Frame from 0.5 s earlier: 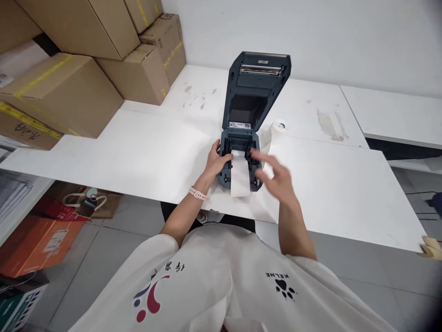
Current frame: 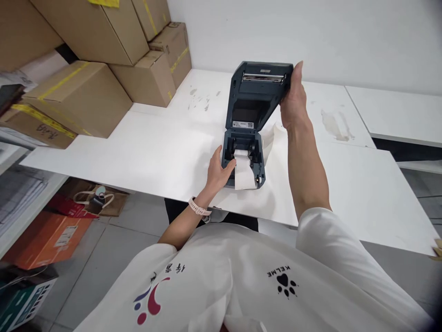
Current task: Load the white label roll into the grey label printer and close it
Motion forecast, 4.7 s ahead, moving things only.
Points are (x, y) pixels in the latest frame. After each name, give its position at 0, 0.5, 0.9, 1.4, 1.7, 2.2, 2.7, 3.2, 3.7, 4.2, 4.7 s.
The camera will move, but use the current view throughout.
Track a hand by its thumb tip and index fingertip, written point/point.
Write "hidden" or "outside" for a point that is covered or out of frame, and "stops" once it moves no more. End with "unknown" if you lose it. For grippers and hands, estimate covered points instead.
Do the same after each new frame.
grey label printer: (244, 128) (245, 129) (244, 128) (245, 129) (244, 128) (244, 128) (244, 128) (244, 128) (245, 129) (244, 153) (243, 156)
left hand: (235, 157)/(223, 143) (233, 157)/(237, 153) (236, 155)/(227, 142) (235, 159)/(243, 152) (236, 160)/(248, 157) (235, 159)/(245, 162) (234, 159)/(246, 160) (233, 176)/(246, 178) (218, 177)/(229, 183) (233, 158)/(223, 146) (229, 171)/(218, 163)
right hand: (302, 60)/(275, 65) (292, 89)/(292, 73) (253, 158)/(261, 145) (253, 160)/(255, 148) (254, 159)/(255, 149) (252, 160)/(255, 149) (251, 160)/(252, 150) (250, 160)/(253, 150) (314, 44)/(276, 54) (256, 162)/(247, 151) (256, 162)/(255, 145)

